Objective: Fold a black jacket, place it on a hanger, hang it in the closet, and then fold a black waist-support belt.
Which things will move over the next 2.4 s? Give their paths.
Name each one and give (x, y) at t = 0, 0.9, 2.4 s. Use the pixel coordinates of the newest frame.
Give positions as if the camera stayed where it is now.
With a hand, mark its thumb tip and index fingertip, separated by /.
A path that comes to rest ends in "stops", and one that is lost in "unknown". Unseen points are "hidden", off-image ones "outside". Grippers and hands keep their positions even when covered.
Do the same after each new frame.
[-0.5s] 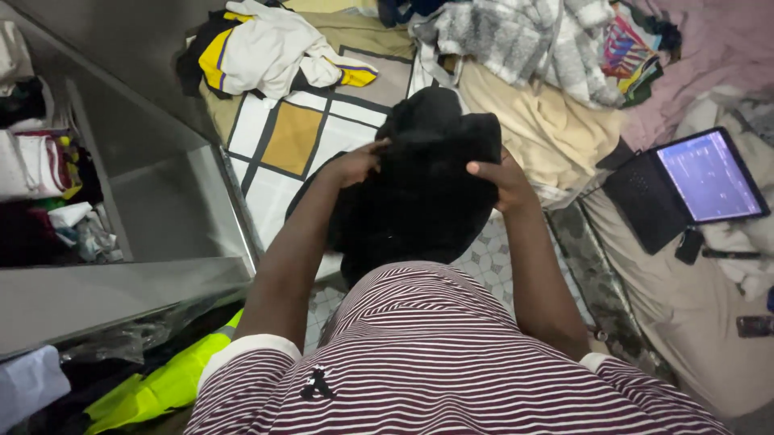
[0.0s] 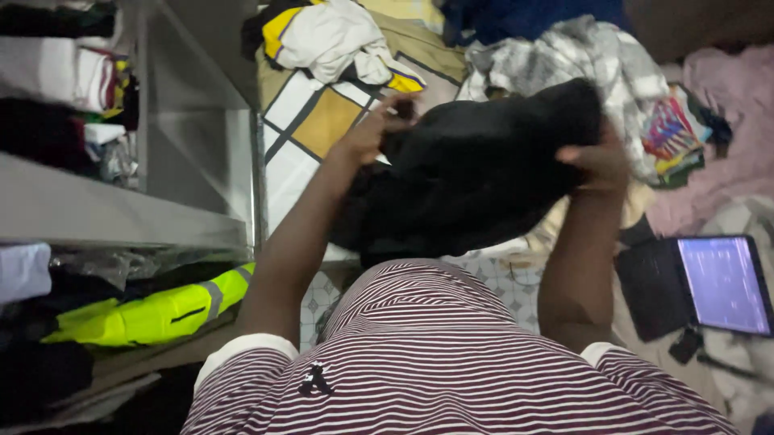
black jacket: (466, 175) (387, 124) (382, 153)
left hand: (409, 121)/(413, 100) (308, 175)/(282, 169) (245, 207)/(240, 219)
right hand: (562, 157)/(563, 107) (417, 187)/(432, 169) (466, 173)/(485, 156)

